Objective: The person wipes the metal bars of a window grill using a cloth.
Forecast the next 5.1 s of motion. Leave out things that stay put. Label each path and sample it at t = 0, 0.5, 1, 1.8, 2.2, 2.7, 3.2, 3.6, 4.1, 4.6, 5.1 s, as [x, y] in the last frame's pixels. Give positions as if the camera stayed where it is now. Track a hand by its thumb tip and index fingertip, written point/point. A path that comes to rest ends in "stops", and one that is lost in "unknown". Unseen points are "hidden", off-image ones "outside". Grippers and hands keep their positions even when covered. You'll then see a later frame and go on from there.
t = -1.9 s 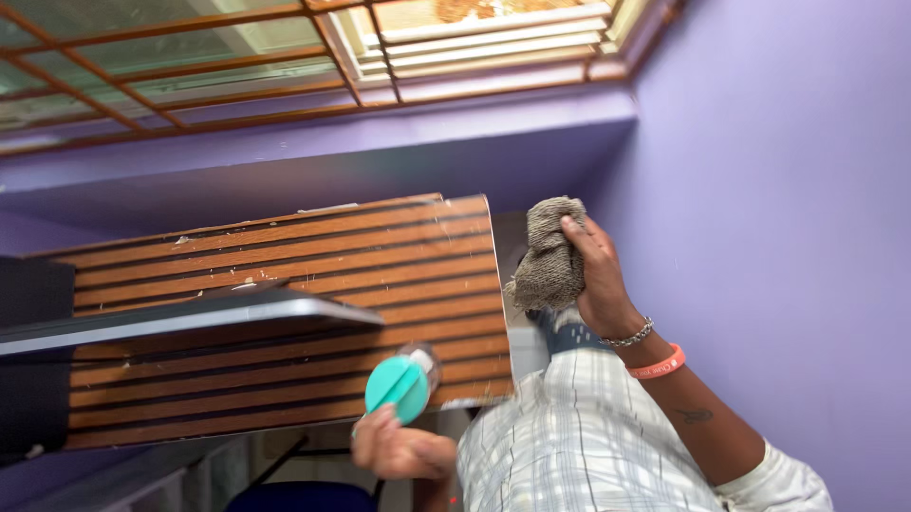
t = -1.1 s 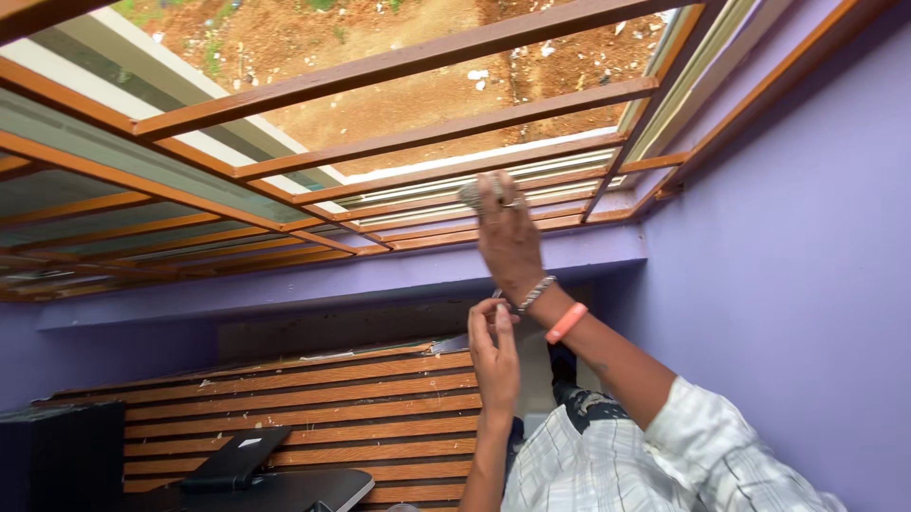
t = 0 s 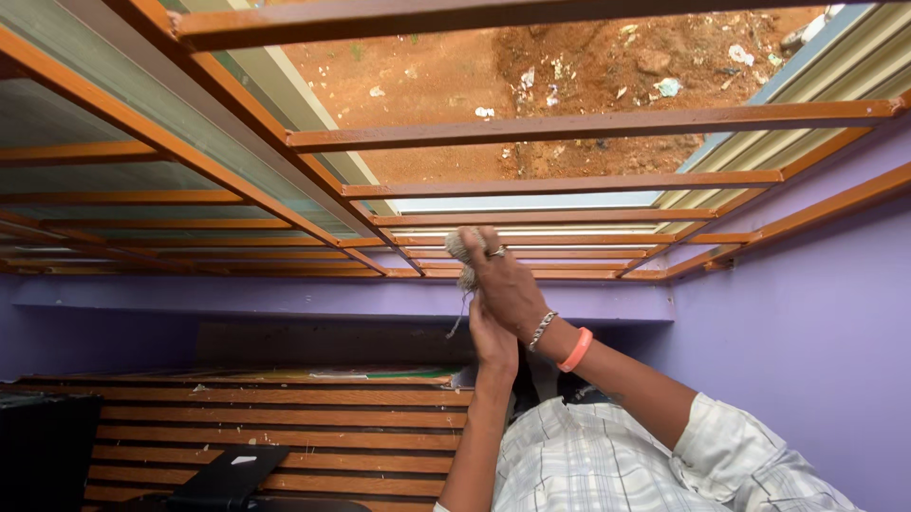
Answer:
gray-brown knitted cloth: [463, 255] [624, 252] [547, 260] [484, 262] [626, 274] [519, 272] [435, 275] [593, 280] [538, 285] [433, 291] [544, 285]
left hand: [473, 291]/[490, 268] [618, 279]/[627, 257] [542, 283]/[543, 269] [492, 280]/[498, 268] [623, 294]/[626, 286] [522, 284]/[508, 272] [443, 290]/[434, 282] [588, 303]/[580, 289] [549, 296]/[535, 291] [428, 304]/[428, 301] [550, 298]/[551, 296]
right hand: [483, 277]/[466, 231] [634, 275]/[659, 233] [540, 289]/[563, 248] [501, 280]/[496, 246] [619, 283]/[641, 253] [520, 288]/[532, 269] [441, 296]/[442, 262] [585, 296]/[597, 263] [546, 294]/[555, 275] [441, 301]/[439, 271] [557, 302]/[564, 281]

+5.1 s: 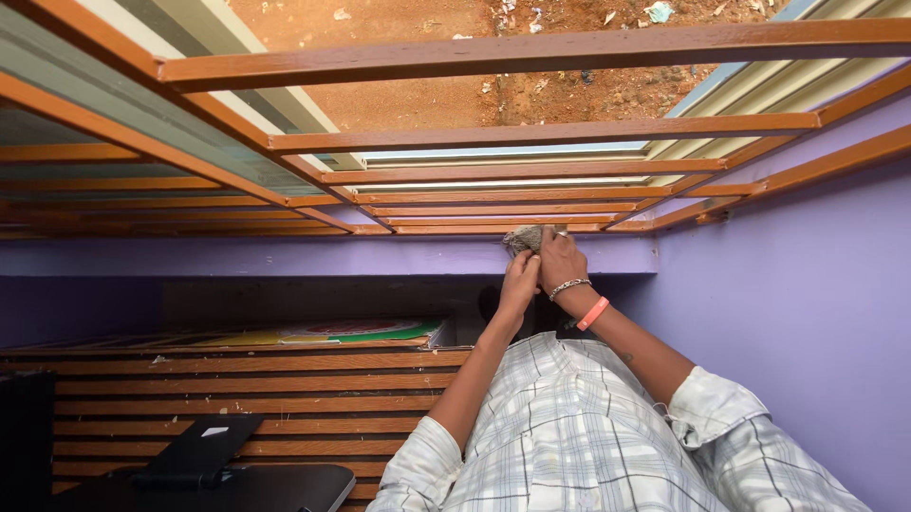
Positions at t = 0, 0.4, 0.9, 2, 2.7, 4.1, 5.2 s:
gray-brown knitted cloth: [525, 240] [605, 267] [744, 189] [725, 214] [359, 171] [677, 212] [710, 221]
left hand: [531, 255]/[533, 251] [588, 267]/[597, 265] [710, 256]/[715, 184] [675, 239]/[688, 185] [399, 215]/[355, 181] [673, 259]/[687, 213] [693, 257]/[703, 211]
right hand: [538, 259]/[546, 235] [620, 268]/[617, 256] [752, 191]/[802, 160] [739, 232]/[783, 197] [371, 199]/[391, 173] [709, 231]/[726, 178] [686, 243]/[723, 220]

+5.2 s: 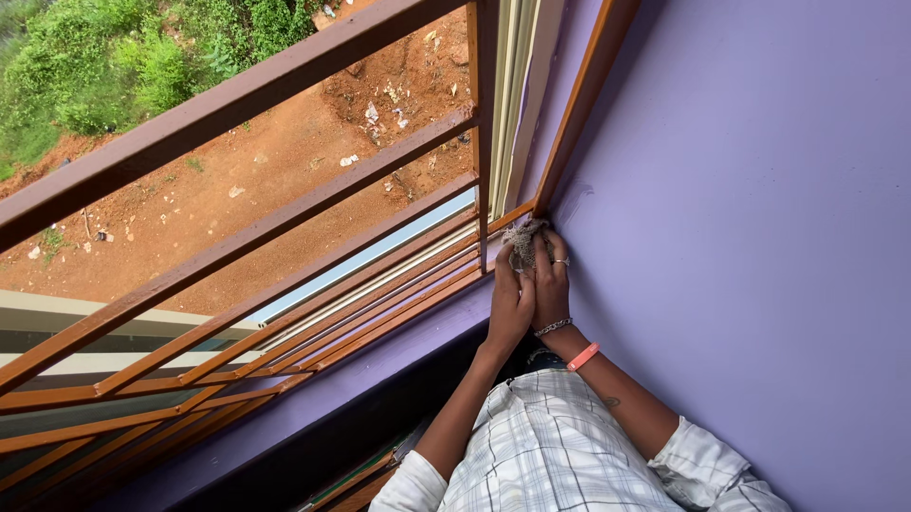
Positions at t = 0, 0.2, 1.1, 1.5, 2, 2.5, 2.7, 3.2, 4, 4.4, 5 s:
gray-brown knitted cloth: [522, 242] [522, 237] [513, 246] [512, 283] [520, 251] [499, 277] [499, 270] [482, 255] [320, 329] [308, 315] [140, 395]
left hand: [527, 275]/[511, 239] [524, 275]/[510, 241] [516, 263]/[510, 239] [514, 287]/[506, 278] [519, 265]/[517, 253] [509, 294]/[487, 279] [508, 296]/[492, 282] [472, 311]/[437, 274] [342, 402]/[323, 370] [320, 371]/[270, 344] [206, 409]/[141, 422]
right hand: [521, 265]/[531, 236] [523, 260]/[540, 221] [509, 277]/[526, 245] [515, 293]/[515, 276] [509, 278]/[538, 249] [496, 294]/[503, 275] [499, 274]/[513, 258] [481, 282]/[490, 251] [336, 365]/[291, 343] [325, 338]/[291, 295] [135, 448]/[64, 397]

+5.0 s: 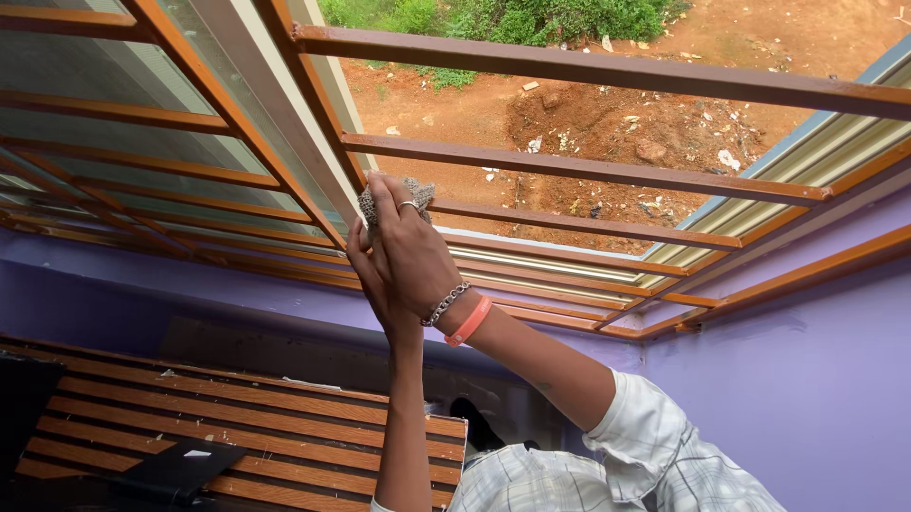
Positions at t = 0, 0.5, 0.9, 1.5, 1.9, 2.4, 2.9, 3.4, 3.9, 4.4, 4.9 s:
gray-brown knitted cloth: [396, 201] [681, 234] [616, 238] [608, 211] [633, 170] [396, 129] [669, 169] [868, 150] [562, 165] [321, 109] [305, 10]
left hand: [412, 244]/[370, 219] [632, 283]/[638, 242] [583, 294]/[585, 264] [511, 211]/[516, 193] [595, 187]/[600, 136] [414, 150]/[385, 113] [654, 194]/[638, 143] [820, 194]/[846, 114] [535, 203]/[526, 156] [314, 178]/[305, 130] [330, 85]/[278, 40]
right hand: [374, 230]/[377, 165] [660, 255]/[672, 212] [604, 248]/[618, 206] [640, 256]/[662, 224] [692, 170]/[713, 131] [404, 170]/[412, 96] [695, 207]/[705, 147] [878, 180]/outside [569, 222]/[596, 155] [350, 148]/[324, 79] [363, 112]/[322, 29]

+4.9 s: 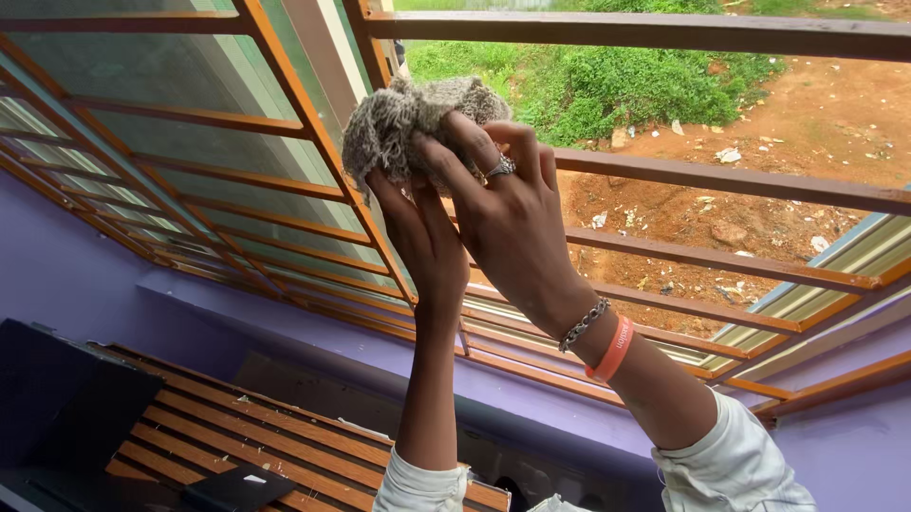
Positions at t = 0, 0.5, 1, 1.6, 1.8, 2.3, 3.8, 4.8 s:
gray-brown knitted cloth: [413, 125] [443, 275] [428, 226] [460, 309] [456, 314] [498, 153] outside [719, 412]
left hand: [421, 172]/[389, 141] [426, 295]/[434, 273] [401, 217]/[417, 199] [451, 300]/[459, 318] [452, 311]/[463, 328] [489, 172]/[416, 133] outside [726, 431]/[750, 390]
right hand: [443, 192]/[423, 139] [457, 314]/[443, 294] [446, 287]/[437, 274] [472, 343]/[468, 339] [474, 352]/[470, 338] [514, 194]/[539, 151] outside [694, 401]/[736, 377]

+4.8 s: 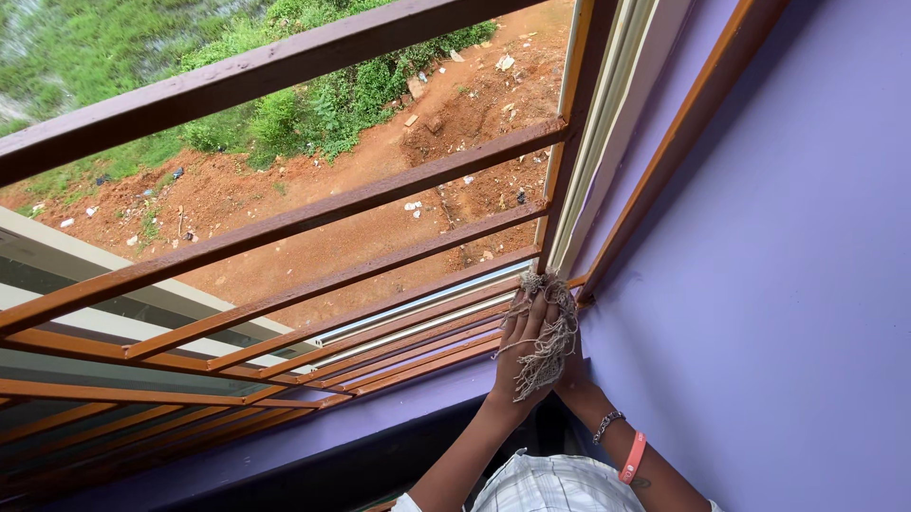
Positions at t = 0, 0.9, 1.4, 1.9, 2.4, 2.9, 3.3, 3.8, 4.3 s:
gray-brown knitted cloth: [547, 327] [537, 344] [527, 320] [513, 317] [507, 341] [432, 69] outside hidden outside
left hand: [558, 340]/[554, 299] [545, 363]/[541, 323] [535, 316]/[522, 295] [516, 322]/[507, 305] [511, 338]/[503, 310] [404, 210]/[346, 122] outside unknown
right hand: [530, 326]/[545, 290] [551, 326]/[547, 302] [533, 321]/[547, 297] [520, 324]/[532, 298] [518, 336]/[538, 315] [368, 180]/[418, 72] outside unknown

